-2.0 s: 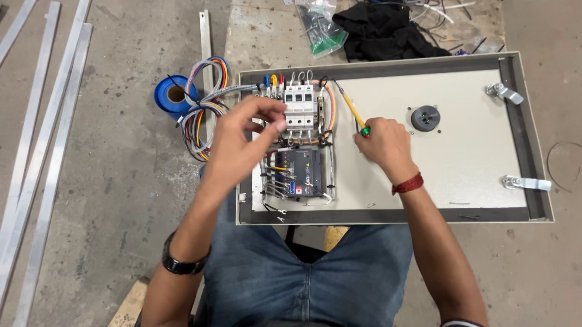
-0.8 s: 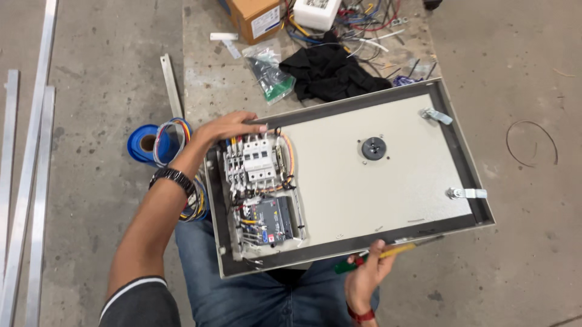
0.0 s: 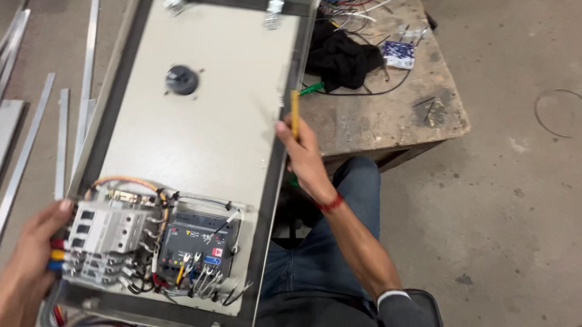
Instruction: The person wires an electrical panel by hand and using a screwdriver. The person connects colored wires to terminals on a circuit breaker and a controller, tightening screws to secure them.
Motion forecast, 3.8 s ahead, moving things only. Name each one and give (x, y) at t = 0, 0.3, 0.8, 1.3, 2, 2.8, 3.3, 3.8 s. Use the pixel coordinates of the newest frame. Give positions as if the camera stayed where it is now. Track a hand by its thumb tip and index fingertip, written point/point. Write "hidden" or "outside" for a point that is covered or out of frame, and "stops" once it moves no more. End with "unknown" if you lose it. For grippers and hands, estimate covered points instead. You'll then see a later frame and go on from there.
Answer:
grey metal electrical panel with breaker and controller: (186, 150) (194, 170) (221, 162) (216, 151) (219, 143) stops
yellow screwdriver with green and red handle: (295, 123) (266, 105) (290, 104) (295, 101) (354, 194) (344, 171) (275, 134) (327, 136)
coiled bundle of colored wires: (64, 316) outside outside outside outside stops
left hand: (70, 204)/(88, 206) (116, 241)/(128, 246) (175, 238)/(174, 240) (183, 219)/(189, 222) (251, 297)/(239, 259) (254, 291)/(254, 276) (242, 273)/(243, 256) (267, 228)/(255, 204)
right hand: (283, 123)/(283, 128) (257, 112)/(262, 121) (277, 108)/(282, 112) (284, 104)/(289, 112) (337, 202)/(341, 206) (325, 173)/(332, 175) (267, 154)/(279, 146) (311, 147)/(322, 142)

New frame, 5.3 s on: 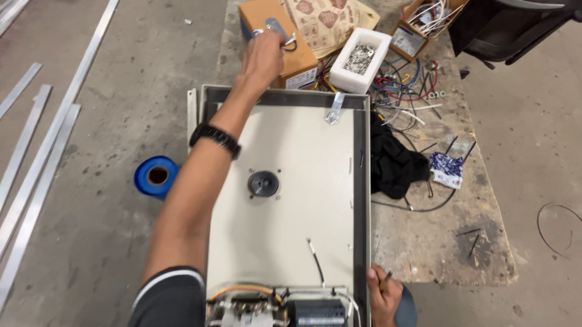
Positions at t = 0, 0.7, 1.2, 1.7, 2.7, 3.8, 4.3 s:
grey metal electrical panel with breaker and controller: (286, 236) (279, 235) (274, 233) (274, 238) (276, 310) stops
yellow screwdriver with green and red handle: (387, 277) (389, 300) (388, 304) (385, 303) (382, 302) (373, 302) (359, 267)
short black wire with white ends: (316, 262) (316, 262) (316, 262) (316, 262) (316, 262) hidden (342, 268)
short black wire with white ends: (287, 44) (290, 57) (290, 59) hidden hidden hidden hidden
left hand: (278, 47)/(284, 45) (282, 50)/(283, 51) (284, 64)/(285, 58) unknown
right hand: (370, 269)/(373, 264) (370, 280)/(372, 274) (367, 283)/(371, 277) (366, 282)/(366, 281) (368, 321)/(376, 298) (365, 313)/(368, 312) (350, 274)/(350, 275)

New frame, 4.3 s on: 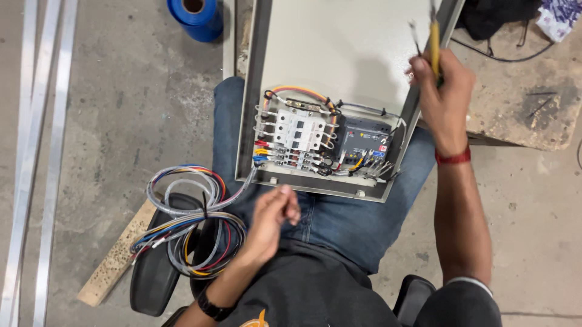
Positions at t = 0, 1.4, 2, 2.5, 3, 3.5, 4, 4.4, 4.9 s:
yellow screwdriver with green and red handle: (435, 50) (399, 81) (396, 71) (439, 72) (417, 141) (430, 139) (423, 145) (461, 164) (408, 194)
short black wire with white ends: (416, 45) (386, 80) (392, 80) (408, 107) stops
short black wire with white ends: hidden (294, 222) (352, 65) (378, 126) stops
coiled bundle of colored wires: (193, 218) (193, 218) (193, 218) (193, 218) (193, 218) (200, 248) (199, 236) (188, 219) (188, 219)
left hand: (282, 186)/(290, 198) (291, 213)/(281, 215) (301, 69)/(302, 67) (318, 69)/(310, 56) (235, 189)/(219, 164) (241, 100)/(235, 103) (243, 95)/(239, 102) (284, 204)/(280, 185) (348, 168)/(342, 159)
right hand: (421, 56)/(417, 62) (386, 91)/(392, 86) (374, 89)/(390, 84) (427, 93)/(434, 76) (403, 149)/(404, 145) (418, 144)/(416, 139) (414, 151)/(413, 142) (443, 171)/(455, 160) (430, 230)/(437, 212)

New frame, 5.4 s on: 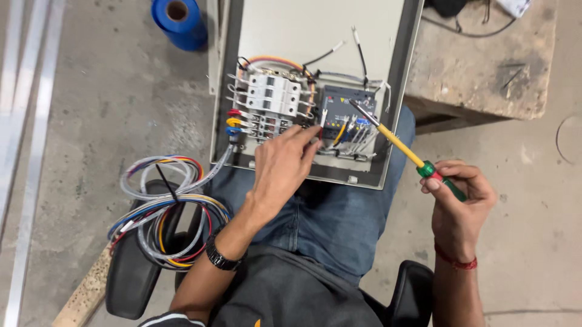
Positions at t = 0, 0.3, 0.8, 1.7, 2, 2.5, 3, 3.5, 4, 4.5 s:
grey metal electrical panel with breaker and controller: (318, 36) (318, 36) (318, 36) (313, 36) (307, 31) outside stops
yellow screwdriver with green and red handle: (406, 151) (421, 127) (399, 130) (395, 128) (394, 126) (401, 122) (399, 175) (512, 24) (409, 12) (407, 29)
left hand: (317, 142)/(315, 127) (317, 153)/(318, 123) (318, 156)/(315, 128) (326, 149)/(321, 142) (319, 147)/(317, 143) (315, 154)/(317, 147) (311, 171)/(313, 162) (314, 182)/(315, 146) (310, 153)/(311, 145) (285, 171)/(290, 162)
right hand: (432, 180)/(444, 173) (450, 153)/(430, 148) (426, 168)/(414, 157) (371, 161)/(383, 163) (371, 162)/(382, 162) (384, 161)/(390, 164) (465, 201)/(479, 190) (509, 70)/(543, 76) (402, 55)/(405, 45) outside

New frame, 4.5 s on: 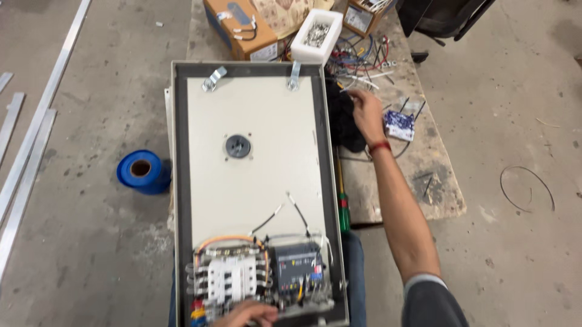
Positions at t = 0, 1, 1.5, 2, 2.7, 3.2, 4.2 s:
grey metal electrical panel with breaker and controller: (255, 195) (255, 195) (255, 195) (255, 195) (260, 197) (262, 179) (242, 176)
black cloth: (346, 118) (361, 99) (390, 82) (376, 96) (356, 115) stops
left hand: (270, 315)/(274, 302) (276, 287)/(277, 283) (268, 289)/(270, 287) (238, 298)/(242, 296) (174, 197)/(184, 203) (169, 200)/(175, 202) (163, 172)/(170, 179)
right hand: (356, 98)/(352, 93) (336, 107)/(338, 82) (394, 89)/(409, 76) (349, 122)/(364, 102) (325, 172)/(322, 153) (331, 173)/(335, 144) (321, 121)/(314, 116)

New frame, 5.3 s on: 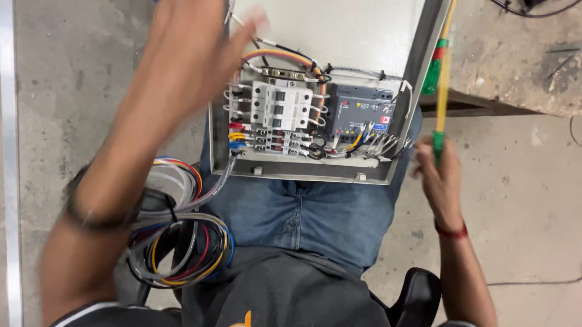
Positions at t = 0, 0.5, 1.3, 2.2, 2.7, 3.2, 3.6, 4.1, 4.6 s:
thin yellow screwdriver with green handle: (441, 114) (421, 183) (452, 180) (367, 186) (394, 178) (372, 173) (377, 193) (394, 173) (393, 180)
left hand: (255, 63)/(240, 24) (321, 180)/(319, 154) (327, 182)/(330, 170) (326, 183)/(335, 166) (327, 177)/(335, 164) (325, 181)/(335, 167) (320, 175)/(328, 160) (324, 177)/(329, 165) (325, 177)/(331, 166)
right hand: (426, 144)/(426, 149) (454, 198)/(483, 191) (486, 190)/(556, 191) (387, 236)/(374, 219) (407, 219)/(407, 200) (463, 305)/(439, 256) (433, 284)/(398, 245) (414, 261)/(404, 203) (425, 240)/(422, 204)

